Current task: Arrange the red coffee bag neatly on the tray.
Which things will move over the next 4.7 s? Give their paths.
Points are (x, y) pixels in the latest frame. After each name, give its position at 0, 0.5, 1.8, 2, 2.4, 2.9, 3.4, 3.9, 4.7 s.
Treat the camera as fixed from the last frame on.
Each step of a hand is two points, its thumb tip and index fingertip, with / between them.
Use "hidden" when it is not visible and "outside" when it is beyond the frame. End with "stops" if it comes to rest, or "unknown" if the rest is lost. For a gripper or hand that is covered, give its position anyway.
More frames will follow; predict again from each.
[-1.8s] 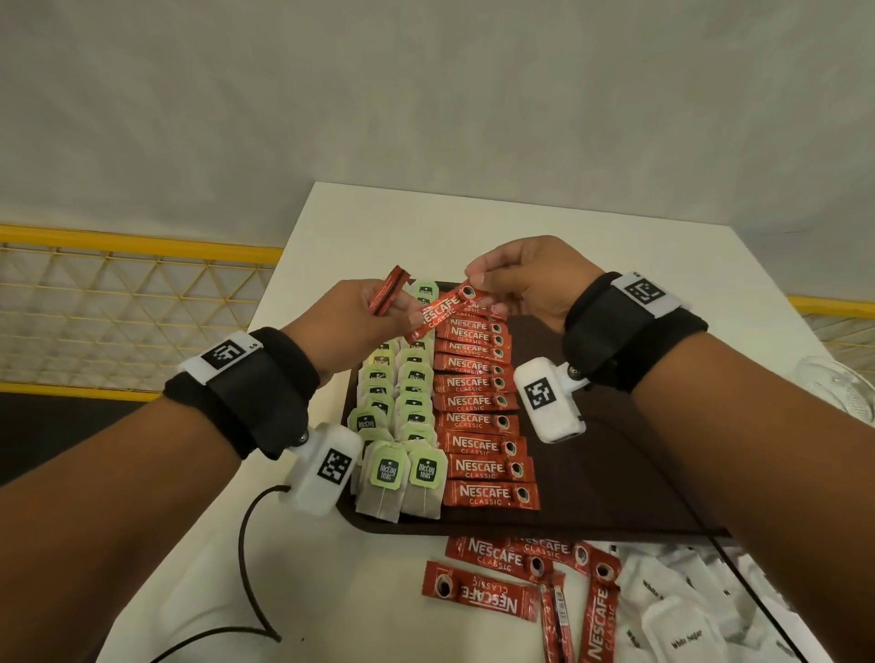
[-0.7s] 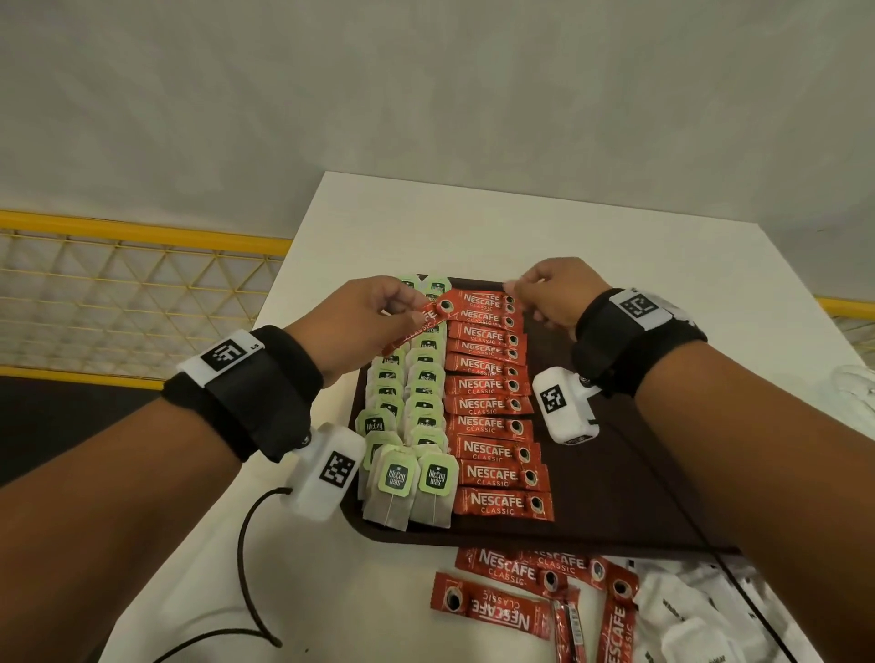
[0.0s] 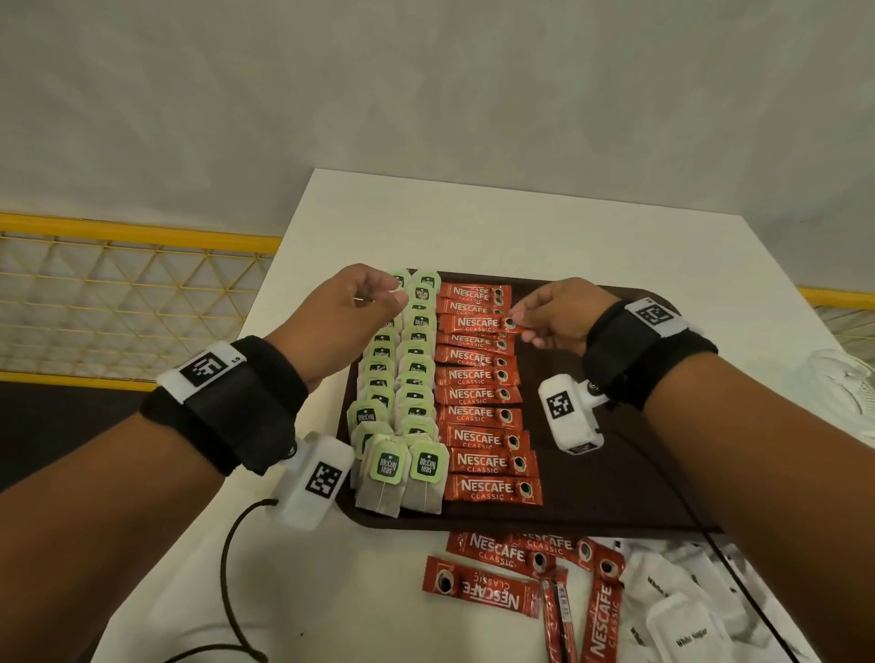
red Nescafe sachet: (481, 586) (481, 586) (477, 662) outside outside outside outside hidden hidden
red Nescafe sachet: (500, 552) (500, 552) (527, 606) (519, 620) (536, 603) (619, 625) (596, 627) hidden hidden
red Nescafe sachet: (556, 617) (556, 617) (556, 617) (556, 617) (556, 617) (539, 641) hidden hidden hidden
bunch of red Nescafe sachets: hidden hidden hidden hidden hidden hidden (545, 659) (585, 604) (552, 549)
left hand: (403, 287)/(399, 282) (406, 309)/(408, 317) outside/(480, 619) outside outside outside (577, 624)/outside (657, 647)/(606, 591) (560, 580)/(541, 583)
right hand: (514, 316)/(511, 319) (509, 311)/(525, 316) (564, 646)/(553, 583) (560, 635)/(552, 598) (575, 646)/(584, 631) outside outside (587, 661)/outside (615, 618)/(587, 608)

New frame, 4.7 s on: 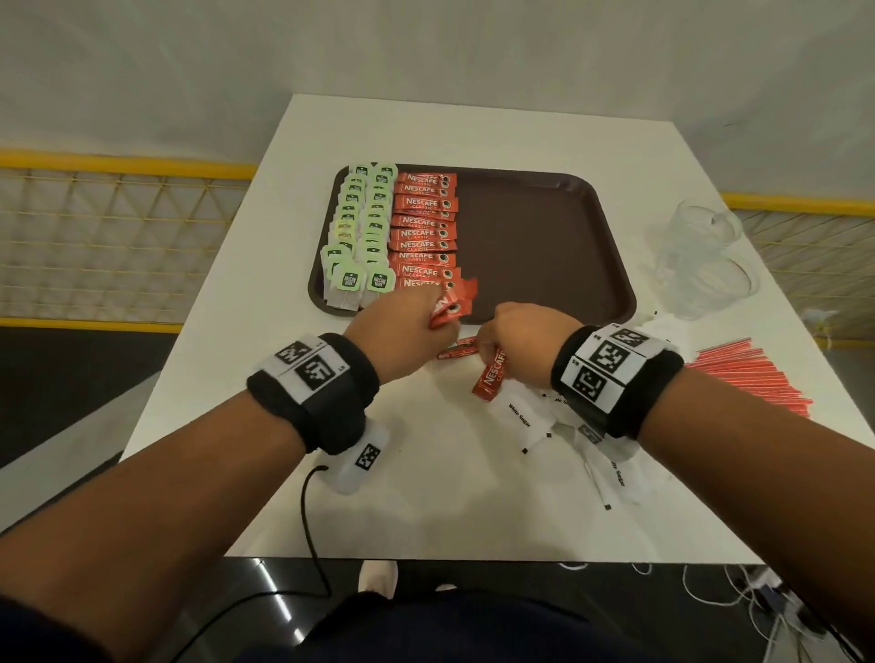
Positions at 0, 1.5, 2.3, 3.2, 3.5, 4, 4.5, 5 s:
bunch of red Nescafe sachets: (453, 301) (369, 198) (332, 153) (351, 171) (358, 165) (344, 171) (352, 188) (362, 190)
red Nescafe sachet: hidden (417, 231) (423, 205) (422, 214) stops
red Nescafe sachet: hidden hidden hidden (375, 180) (391, 182) (423, 222) stops
red Nescafe sachet: hidden hidden hidden hidden hidden hidden (362, 190) (389, 204)
left hand: (458, 319)/(447, 325) (407, 215)/(402, 228) (349, 185)/(341, 186) (368, 183)/(373, 198) (380, 178)/(384, 191) (366, 184)/(364, 194) (371, 193)/(374, 203) (394, 212)/(390, 213)
right hand: (504, 359)/(488, 360) (425, 228)/(416, 214) (450, 202)/(457, 203) (413, 159)/(422, 182) (414, 180)/(413, 184) (455, 219)/(456, 225) (439, 223)/(458, 235) (399, 187)/(408, 192)

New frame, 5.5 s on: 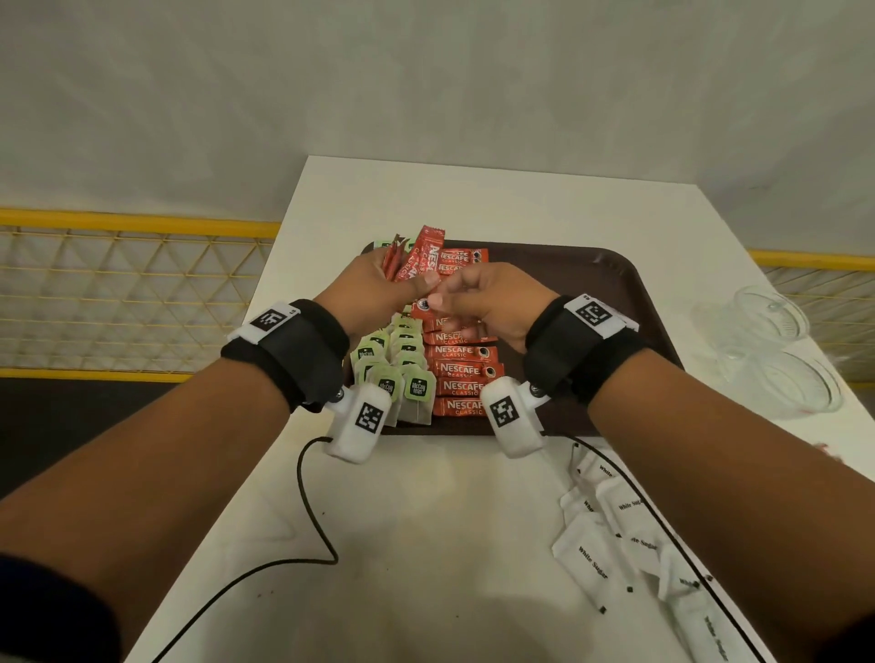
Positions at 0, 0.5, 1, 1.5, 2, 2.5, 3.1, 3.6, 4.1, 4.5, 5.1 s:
bunch of red Nescafe sachets: (403, 260) (394, 270) (381, 295) (377, 295) (399, 277) (381, 272) (362, 332) (369, 345) (386, 337) (400, 330) hidden
red Nescafe sachet: (428, 265) (440, 282) (459, 332) (459, 334) hidden hidden (462, 336) stops
red Nescafe sachet: hidden hidden (394, 296) (417, 315) (447, 286) (449, 317) (463, 352) stops
red Nescafe sachet: hidden hidden hidden hidden hidden hidden hidden hidden hidden (451, 342) (476, 365)
left hand: (439, 271)/(432, 270) (417, 262)/(417, 282) (393, 301)/(399, 311) (416, 319)/(404, 318) (440, 298)/(429, 293) (423, 280)/(418, 286) (372, 309)/(380, 317) (387, 316)/(399, 331) (447, 315)/(437, 346) (432, 344)/(437, 351) (366, 326)/(401, 342)
right hand: (429, 302)/(436, 302) (465, 284)/(461, 279) (487, 324)/(492, 328) (477, 320)/(497, 320) (449, 306)/(459, 300) (467, 327)/(467, 327) (491, 347)/(493, 345) (481, 317)/(496, 330) (452, 311)/(448, 319) (489, 336)/(485, 323) (511, 361)/(509, 369)

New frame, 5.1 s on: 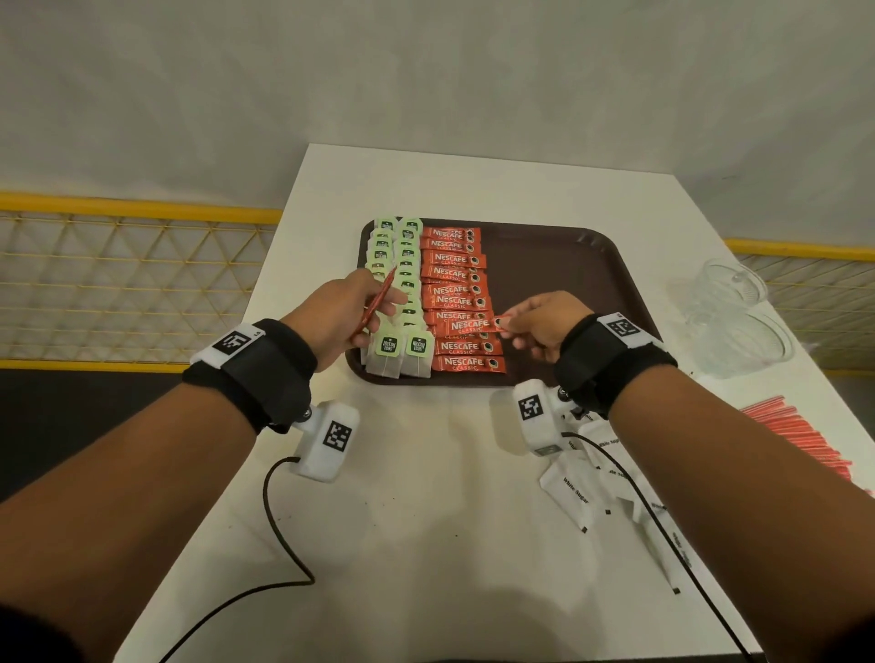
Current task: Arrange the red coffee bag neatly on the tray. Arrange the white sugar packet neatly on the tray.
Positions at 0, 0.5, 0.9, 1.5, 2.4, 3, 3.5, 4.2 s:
red Nescafe sachet: (379, 298) (412, 318) (432, 298) (455, 282) (466, 346) stops
bunch of white sugar packets: (595, 474) (595, 474) (595, 474) (595, 474) (595, 474) (595, 474) (615, 468) (606, 465)
left hand: (371, 285)/(403, 302) (407, 314)/(418, 302) (436, 301)/(436, 281) (448, 259)/(450, 273) (430, 289)/(438, 303) (599, 455)/(584, 438) (605, 499)/(578, 416) (608, 503)/(564, 448)
right hand: (502, 320)/(501, 329) (486, 321)/(503, 328) (445, 310)/(449, 312) (476, 304)/(472, 299) (492, 333)/(506, 340) (681, 474)/(680, 456) (686, 555)/(683, 448) (673, 536)/(681, 467)

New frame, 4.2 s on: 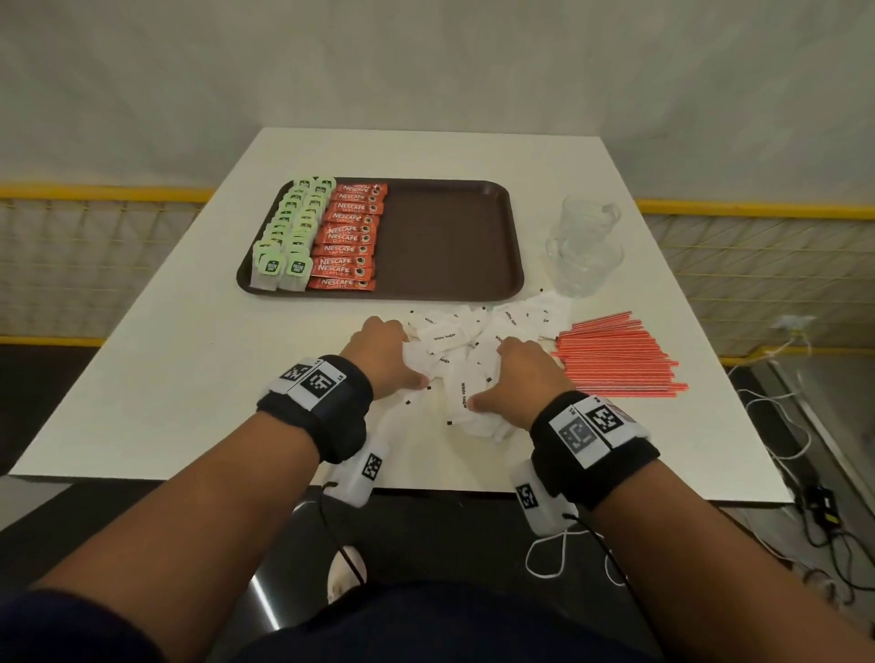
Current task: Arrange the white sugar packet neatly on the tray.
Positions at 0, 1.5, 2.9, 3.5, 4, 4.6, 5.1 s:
bunch of white sugar packets: (454, 366) (401, 267) (323, 161) (319, 166) (333, 167) (342, 171) (329, 172)
white sugar packet: hidden hidden (388, 171) (391, 179) (358, 140) stops
white sugar packet: hidden hidden hidden hidden (341, 158) (348, 151) (401, 189)
left hand: (428, 382)/(404, 343) (379, 214)/(422, 248) (327, 148)/(329, 136) (324, 157)/(326, 142) (334, 156)/(336, 145) (347, 176)/(349, 149) (334, 169)/(332, 150)
right hand: (469, 402)/(498, 355) (406, 272)/(409, 242) (411, 180)/(407, 174) (408, 187)/(419, 180) (349, 141)/(362, 160) (356, 147)/(363, 145) (408, 184)/(418, 186)

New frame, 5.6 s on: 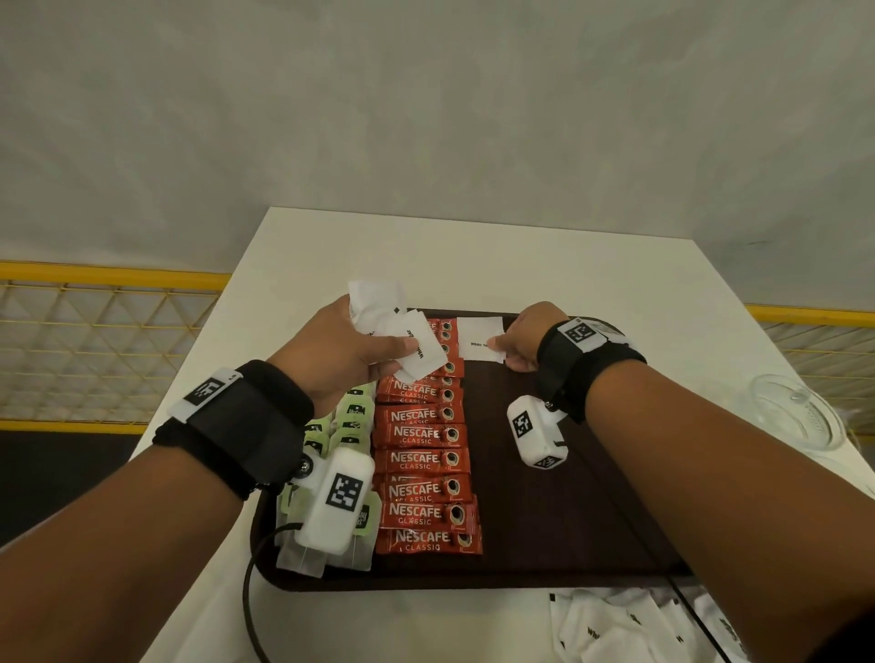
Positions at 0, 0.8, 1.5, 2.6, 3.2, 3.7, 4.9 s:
bunch of white sugar packets: (394, 325) (411, 322) (390, 325) (408, 309) (401, 329) (395, 337) (420, 329)
white sugar packet: (420, 346) (456, 350) (491, 359) (481, 365) (481, 365) (481, 365) hidden
white sugar packet: hidden hidden hidden (454, 315) (503, 370) (487, 374) (493, 385)
left hand: (413, 341)/(405, 305) (442, 364)/(430, 312) (406, 345)/(402, 310) (441, 336)/(421, 297) (430, 349)/(422, 319) (409, 342)/(413, 321) (448, 348)/(449, 321)
right hand: (480, 349)/(504, 349) (459, 343)/(461, 323) (508, 362)/(514, 356) (462, 328)/(465, 313) (516, 368)/(522, 364) (493, 371)/(509, 368) (456, 341)/(457, 327)

